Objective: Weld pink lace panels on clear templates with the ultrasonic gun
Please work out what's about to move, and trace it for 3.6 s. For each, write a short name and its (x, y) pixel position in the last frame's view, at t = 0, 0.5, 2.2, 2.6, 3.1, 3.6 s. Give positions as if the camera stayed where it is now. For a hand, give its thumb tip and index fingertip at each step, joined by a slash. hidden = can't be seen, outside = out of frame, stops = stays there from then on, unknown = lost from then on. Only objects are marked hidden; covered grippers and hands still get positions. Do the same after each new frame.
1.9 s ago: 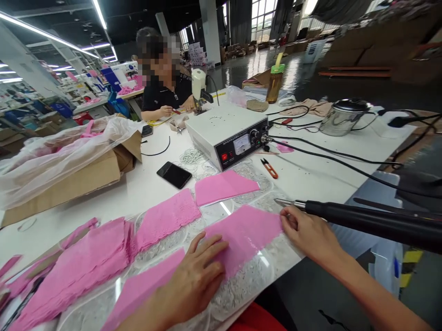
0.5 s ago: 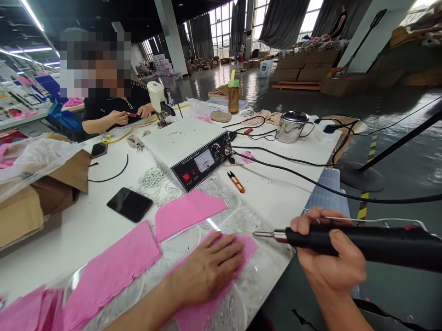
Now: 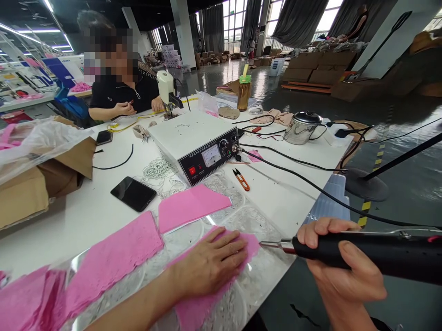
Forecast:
black ultrasonic welding gun: (376, 253) (377, 251) hidden (253, 319) outside outside
left hand: (240, 270)/(250, 253) (239, 269)/(250, 253) (198, 312)/(202, 275) unknown

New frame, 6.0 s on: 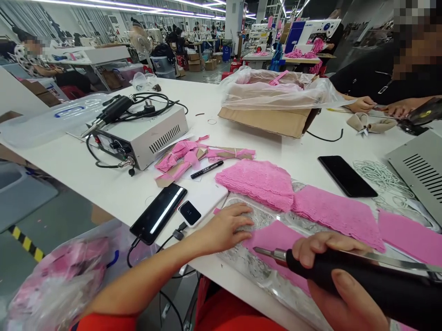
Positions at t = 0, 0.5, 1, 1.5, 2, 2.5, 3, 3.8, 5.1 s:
black ultrasonic welding gun: (369, 279) (341, 265) (338, 262) (401, 265) (424, 252) (420, 247) (412, 246) (392, 244) (339, 237)
left hand: (252, 238)/(255, 228) (251, 236)/(253, 228) (249, 236)/(253, 228) (250, 230)/(256, 233) (261, 242)/(275, 239) (261, 241)/(273, 239) (261, 243)/(272, 240) (246, 254)/(257, 249) (236, 260)/(249, 252)
right hand: (339, 264)/(335, 250) (308, 250)/(306, 240) (303, 248)/(304, 245) (347, 240)/(351, 233) (353, 222)/(357, 217) (352, 221)/(357, 215) (348, 221)/(356, 219) (337, 223)/(345, 221) (309, 226)/(313, 227)

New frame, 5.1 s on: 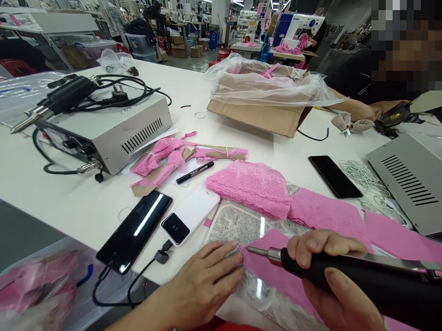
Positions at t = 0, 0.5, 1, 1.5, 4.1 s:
black ultrasonic welding gun: (369, 279) (368, 282) outside outside hidden
left hand: (232, 284)/(246, 273) (231, 283)/(245, 272) (236, 267)/(252, 262) (244, 269)/(258, 259) (237, 264)/(253, 253)
right hand: (329, 261)/(330, 258) (313, 261)/(318, 262) (426, 263)/(429, 259) (411, 256)/(412, 252) outside

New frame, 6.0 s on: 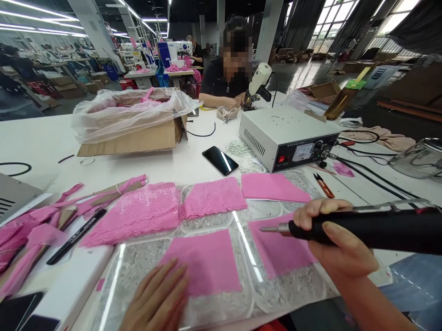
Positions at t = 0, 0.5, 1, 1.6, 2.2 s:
black ultrasonic welding gun: (369, 229) (349, 207) (346, 206) (336, 206) (441, 214)
left hand: (176, 300)/(191, 280) (274, 280)/(274, 255) (273, 280)/(273, 252) (273, 279)/(272, 252) (272, 275)/(270, 252)
right hand: (323, 221)/(324, 216) (307, 205)/(307, 199) (307, 203)/(305, 198) (295, 205)/(297, 201) (377, 203)/(382, 198)

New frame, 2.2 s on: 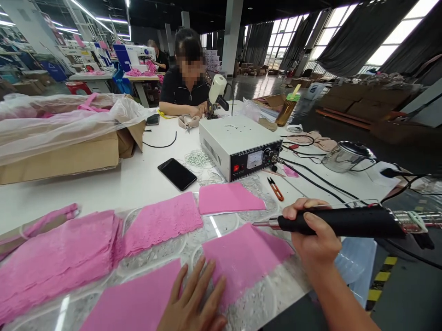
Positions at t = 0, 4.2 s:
black ultrasonic welding gun: (345, 222) (369, 232)
left hand: (226, 309)/(224, 280) (217, 309)/(220, 280)
right hand: (305, 214)/(308, 209) (322, 222)/(324, 219)

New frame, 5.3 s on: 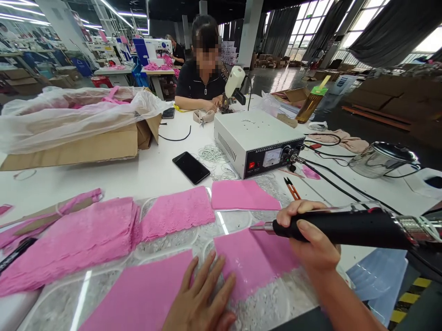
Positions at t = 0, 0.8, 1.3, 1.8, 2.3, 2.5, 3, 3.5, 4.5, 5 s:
black ultrasonic welding gun: (345, 227) (328, 228) (313, 229) (285, 244) (283, 247) (292, 253) (297, 265) (286, 276) (365, 246) (361, 264)
left hand: (233, 305)/(233, 276) (232, 310)/(235, 278) (238, 317)/(234, 279) (235, 321)/(232, 296) (237, 325)/(233, 295) outside/(235, 302) outside/(235, 305) (189, 311)/(201, 293) (192, 289)/(199, 297) (291, 247)/(293, 244)
right hand: (300, 219)/(301, 215) (290, 223)/(290, 216) (276, 225)/(278, 222) (256, 241)/(257, 234) (253, 247)/(254, 240) (261, 252)/(261, 243) (264, 263)/(265, 255) (274, 269)/(279, 258) (326, 223)/(337, 222) unknown

